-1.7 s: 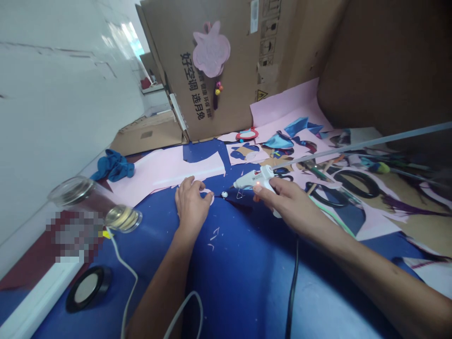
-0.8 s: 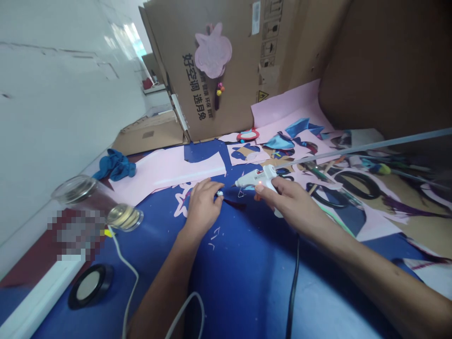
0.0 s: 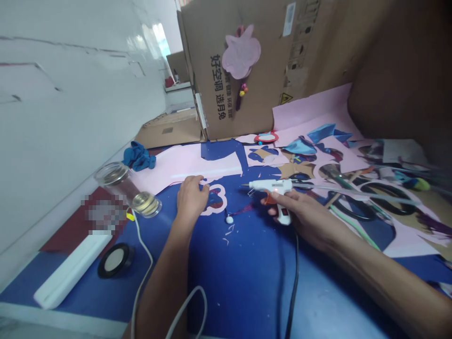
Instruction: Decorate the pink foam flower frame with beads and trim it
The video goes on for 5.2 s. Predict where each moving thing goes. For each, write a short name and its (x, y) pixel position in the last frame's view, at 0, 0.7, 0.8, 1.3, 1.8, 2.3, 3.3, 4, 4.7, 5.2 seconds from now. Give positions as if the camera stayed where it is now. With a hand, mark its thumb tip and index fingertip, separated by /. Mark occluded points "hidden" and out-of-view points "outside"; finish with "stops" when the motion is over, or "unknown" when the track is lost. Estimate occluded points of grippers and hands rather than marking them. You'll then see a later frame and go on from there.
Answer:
left hand: (206, 185)/(206, 179) (224, 198)/(214, 180) (224, 200)/(214, 182) (220, 192)/(210, 179) (222, 201)/(212, 181) (221, 208)/(212, 185) (224, 203)/(212, 182) (218, 198)/(204, 182) (220, 204)/(208, 183) (217, 200)/(206, 183)

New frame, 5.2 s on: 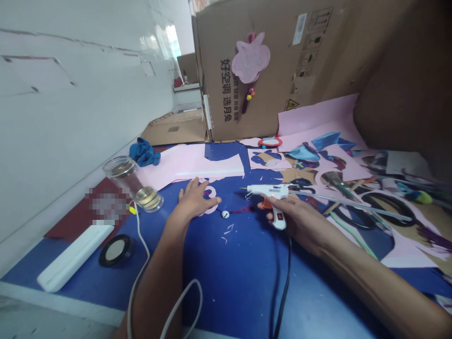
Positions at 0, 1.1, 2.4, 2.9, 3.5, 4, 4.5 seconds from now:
white hot glue gun: (273, 192) (272, 193) (274, 191) (271, 193) (273, 192) (270, 194) (261, 202)
dark tassel with white bead: (232, 212) (232, 212) (234, 201) (233, 199) stops
left hand: (218, 199)/(208, 182) (219, 197)/(207, 183) (216, 191)/(218, 187) (211, 194)/(221, 189) (202, 207)/(222, 201) (213, 208)/(224, 204) (217, 210)/(218, 210)
right hand: (264, 196)/(262, 199) (263, 196)/(262, 203) (264, 196)/(263, 203) (262, 197)/(262, 208) (264, 196)/(263, 207) (260, 198)/(260, 208) (252, 207)/(255, 217)

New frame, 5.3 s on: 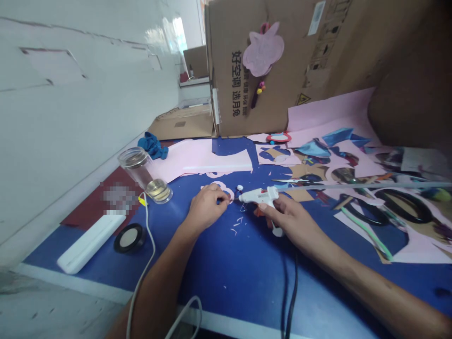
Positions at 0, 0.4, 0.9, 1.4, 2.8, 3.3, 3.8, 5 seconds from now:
white hot glue gun: (264, 197) (259, 197) (257, 197) (254, 197) (255, 196) (256, 195) (255, 196) (267, 190)
right hand: (258, 202)/(261, 212) (254, 202)/(259, 212) (252, 200)/(257, 211) (249, 203)/(252, 211) (251, 201)/(254, 209) (252, 201)/(256, 210) (251, 201)/(254, 209) (261, 193)/(265, 207)

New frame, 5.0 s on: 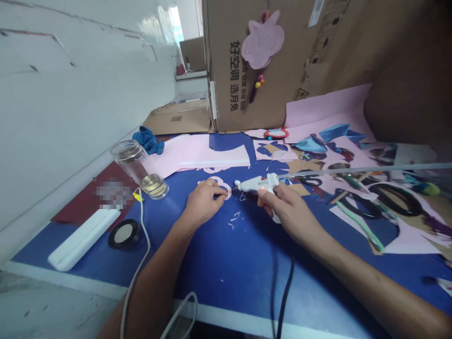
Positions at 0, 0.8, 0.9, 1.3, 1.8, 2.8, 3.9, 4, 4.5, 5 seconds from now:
left hand: (222, 196)/(228, 196) (219, 197)/(229, 199) (218, 197)/(228, 199) (216, 199)/(228, 203) (217, 198)/(228, 202) (217, 197)/(228, 195) (218, 200)/(220, 202) (218, 198)/(224, 197) (213, 200)/(226, 202) (212, 199)/(228, 197)

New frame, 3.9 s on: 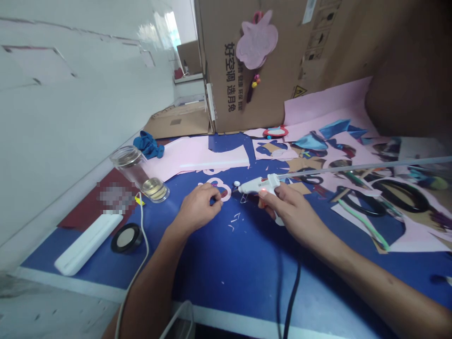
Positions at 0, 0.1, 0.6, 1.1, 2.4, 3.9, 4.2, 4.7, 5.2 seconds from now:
white hot glue gun: (266, 186) (266, 186) (267, 183) (266, 184) (266, 185) (270, 185) (274, 211) (289, 237) (283, 237)
left hand: (218, 201)/(220, 204) (218, 200)/(224, 199) (213, 202)/(226, 203) (212, 201)/(229, 198) (213, 199)/(228, 190) (208, 191)/(211, 187) (197, 187)/(198, 184) (197, 188)/(199, 185) (202, 192)/(197, 190)
right hand: (258, 189)/(263, 204) (259, 189)/(264, 203) (261, 188)/(266, 202) (260, 188)/(265, 202) (260, 188)/(265, 203) (262, 189)/(264, 204) (267, 220)/(263, 221) (294, 260)/(289, 248) (235, 206)/(227, 195)

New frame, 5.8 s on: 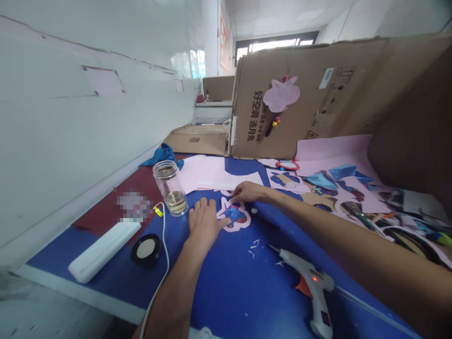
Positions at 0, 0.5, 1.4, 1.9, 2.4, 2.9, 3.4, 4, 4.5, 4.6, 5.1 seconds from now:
pink foam flower frame: (234, 215) (247, 198) (300, 175) (302, 159) (298, 151) (301, 158) (304, 162) (306, 164) (297, 160) (298, 161) (295, 156)
dark tassel with white bead: (261, 217) (272, 222) (305, 220) (303, 203) (302, 194) (303, 203) (306, 203) (305, 206) (300, 199) (304, 208) (305, 206)
left hand: (226, 219)/(215, 209) (229, 199)/(218, 186) (297, 167)/(278, 175) (303, 151)/(284, 160) (307, 139)/(288, 147) (312, 138)/(291, 149) (323, 137)/(300, 148) (322, 141)/(301, 153) (310, 135)/(291, 149) (312, 135)/(292, 148) (303, 130)/(281, 149)
right hand: (230, 205)/(233, 203) (257, 187)/(262, 190) (332, 170)/(321, 181) (330, 147)/(320, 159) (323, 132)/(308, 147) (319, 136)/(303, 152) (322, 137)/(306, 151) (331, 128)/(313, 148) (324, 136)/(309, 155) (323, 137)/(312, 157) (334, 129)/(315, 156)

